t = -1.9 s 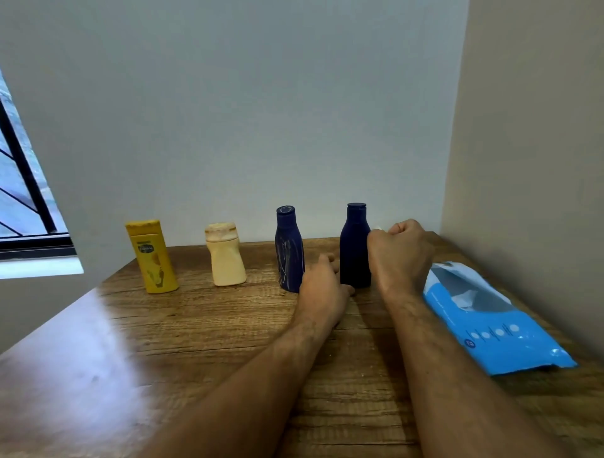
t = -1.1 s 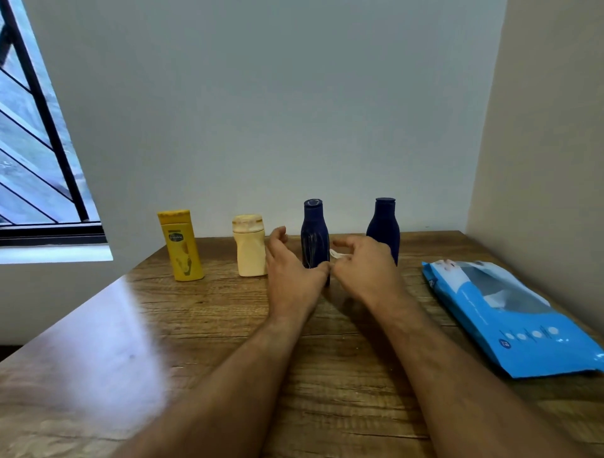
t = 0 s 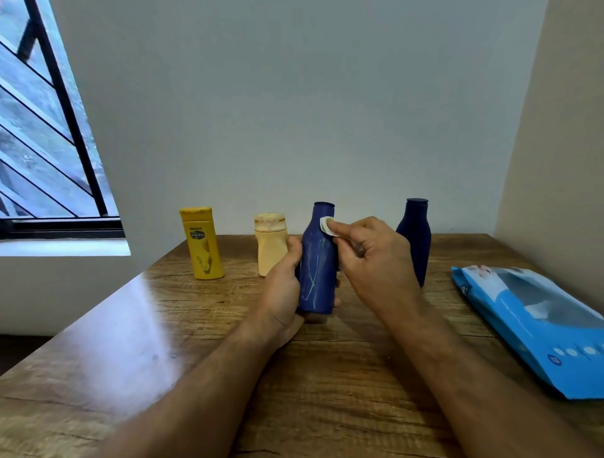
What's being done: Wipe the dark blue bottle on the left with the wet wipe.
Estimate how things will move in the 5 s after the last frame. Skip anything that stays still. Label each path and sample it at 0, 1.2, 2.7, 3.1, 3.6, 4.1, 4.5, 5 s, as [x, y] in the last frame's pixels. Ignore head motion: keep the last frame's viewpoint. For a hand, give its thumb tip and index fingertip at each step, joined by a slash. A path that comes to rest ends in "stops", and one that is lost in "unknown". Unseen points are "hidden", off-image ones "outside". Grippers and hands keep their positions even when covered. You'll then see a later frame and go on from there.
dark blue bottle: [319, 260] [308, 249] [317, 262] [290, 249] [295, 250] [321, 259] [322, 253] [318, 246]
white wet wipe: [327, 227] [312, 251] [316, 233] [296, 295] [296, 290] [321, 223] [344, 218] [341, 215]
left hand: [296, 236]/[331, 249] [289, 229]/[319, 236] [297, 236]/[326, 245] [265, 230]/[296, 237] [280, 229]/[303, 238] [326, 254]/[324, 221] [334, 265]/[323, 218] [341, 262]/[319, 208]
right hand: [334, 235]/[330, 217] [312, 257]/[306, 245] [322, 237]/[315, 225] [302, 290]/[287, 288] [302, 290]/[295, 284] [336, 225]/[327, 209] [350, 222]/[347, 209] [347, 221]/[344, 208]

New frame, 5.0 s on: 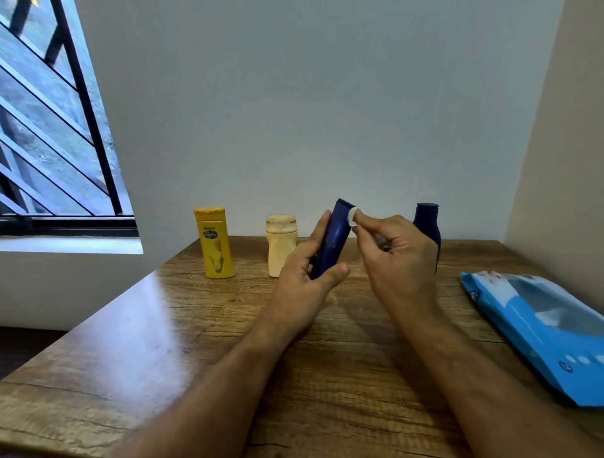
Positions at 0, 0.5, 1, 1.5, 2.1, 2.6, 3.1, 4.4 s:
dark blue bottle: [329, 248] [325, 255] [324, 255] [324, 260] [326, 263] [331, 261] [325, 255] [319, 254]
white wet wipe: [353, 218] [340, 225] [336, 226] [331, 231] [343, 246] [345, 244] [319, 246] [328, 240]
left hand: [351, 265]/[330, 210] [325, 245]/[325, 221] [312, 242]/[322, 230] [311, 246]/[327, 239] [317, 240]/[340, 255] [320, 246]/[345, 256] [306, 238]/[335, 243] [298, 235]/[322, 243]
right hand: [358, 224]/[356, 211] [351, 232]/[345, 217] [340, 231]/[335, 222] [335, 235]/[331, 229] [335, 234]/[334, 221] [338, 229]/[336, 223] [324, 248]/[318, 240] [330, 243]/[326, 239]

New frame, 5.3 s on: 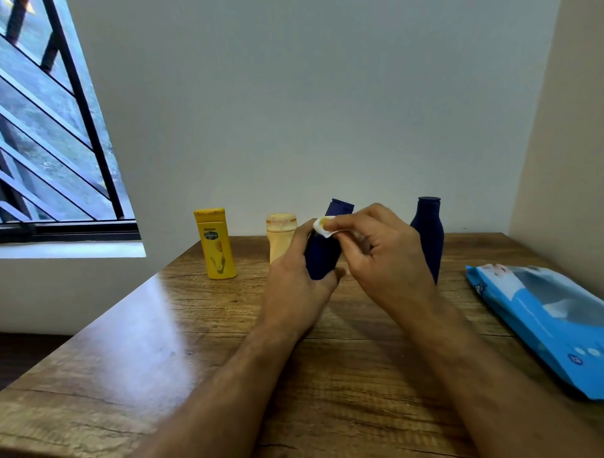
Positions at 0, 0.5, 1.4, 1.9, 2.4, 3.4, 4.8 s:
dark blue bottle: [324, 248] [322, 244] [322, 240] [332, 248] [326, 252] [298, 243] [319, 251]
white wet wipe: [323, 227] [326, 218] [330, 225] [348, 218] [342, 216] [308, 271] [357, 257]
left hand: [348, 265]/[322, 219] [335, 257]/[319, 209] [322, 258]/[317, 205] [361, 273]/[325, 219] [330, 269]/[337, 233] [278, 225]/[312, 229] [346, 257]/[329, 237]
right hand: [340, 230]/[330, 216] [336, 224]/[333, 214] [335, 236]/[330, 228] [353, 223]/[346, 211] [356, 218]/[343, 207] [314, 268]/[304, 265] [347, 232]/[342, 232]

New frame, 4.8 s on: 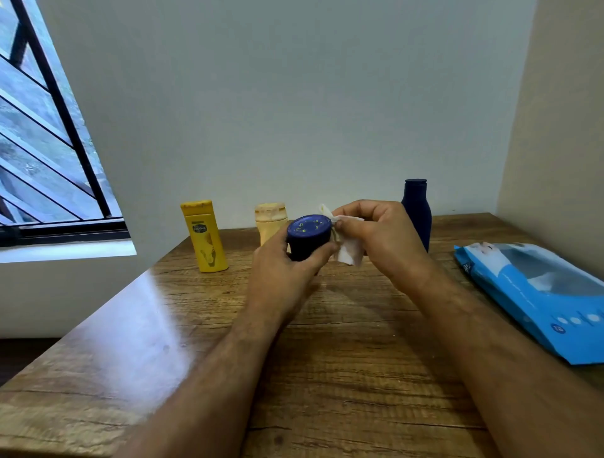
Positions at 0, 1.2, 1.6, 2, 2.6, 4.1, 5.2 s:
dark blue bottle: [308, 238] [305, 243] [310, 248] [308, 252] [301, 242] [317, 254] [300, 242]
white wet wipe: [345, 242] [345, 224] [326, 223] [306, 230] [319, 225] [331, 226] [347, 231]
left hand: [335, 242]/[317, 223] [328, 244]/[307, 226] [331, 252]/[311, 233] [334, 253]/[314, 230] [329, 241]/[312, 229] [338, 270]/[307, 211] [305, 267]/[307, 226]
right hand: [335, 217]/[330, 218] [336, 221]/[326, 216] [329, 224]/[314, 218] [319, 228]/[303, 221] [332, 221]/[314, 220] [336, 224]/[327, 219] [335, 223]/[326, 217]

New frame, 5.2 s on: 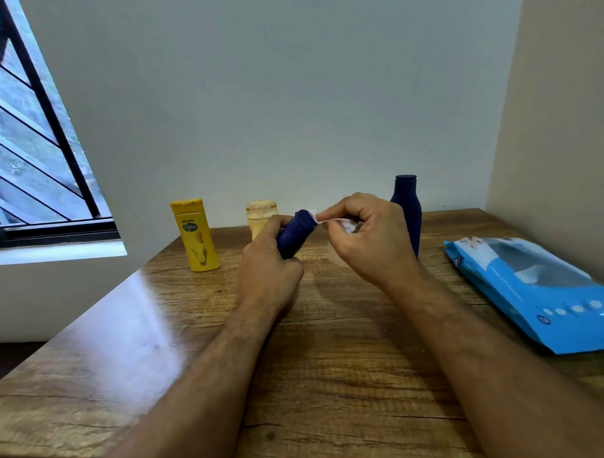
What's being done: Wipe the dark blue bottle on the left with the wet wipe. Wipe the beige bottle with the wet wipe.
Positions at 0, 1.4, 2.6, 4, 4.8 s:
dark blue bottle: [292, 239] [287, 248] [304, 252] [318, 216] [318, 216]
white wet wipe: [338, 227] [320, 245] [319, 250] [330, 252] [316, 241]
left hand: [297, 264]/[298, 223] [296, 256]/[271, 218] [311, 245]/[295, 216] [295, 264]/[283, 237] [287, 230]/[254, 228]
right hand: [326, 220]/[316, 214] [311, 225]/[302, 217] [319, 245]/[315, 244] [332, 246]/[321, 247] [314, 233]/[305, 230]

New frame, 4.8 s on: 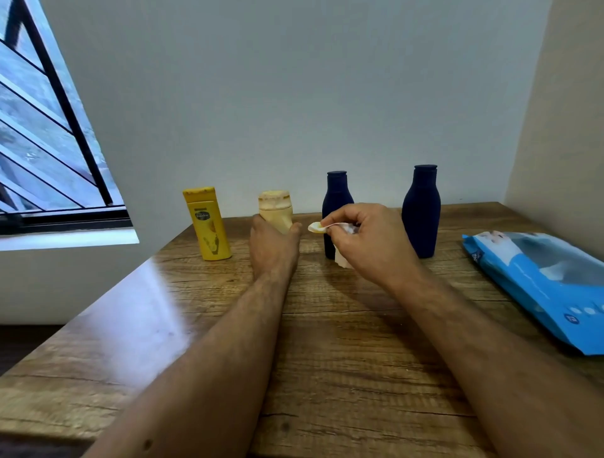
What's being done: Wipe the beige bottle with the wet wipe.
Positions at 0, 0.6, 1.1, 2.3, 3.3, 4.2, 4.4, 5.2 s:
white wet wipe: [331, 232] [327, 219] [323, 234] [326, 230] [312, 226] [290, 275] [317, 224] [309, 266]
beige bottle: [277, 217] [283, 230] [292, 236] [289, 240] [283, 247] [277, 245] [298, 260] [274, 241]
left hand: [300, 220]/[266, 218] [306, 256]/[296, 228] [310, 262]/[306, 233] [312, 262]/[300, 233] [279, 219]/[313, 227] [265, 220]/[301, 225] [287, 225]/[318, 232] [258, 215]/[284, 221]
right hand: [329, 223]/[320, 220] [329, 217]/[319, 210] [319, 233]/[311, 230] [322, 233]/[313, 229] [312, 231]/[304, 216] [287, 276]/[277, 271] [312, 228]/[306, 217] [296, 268]/[287, 263]

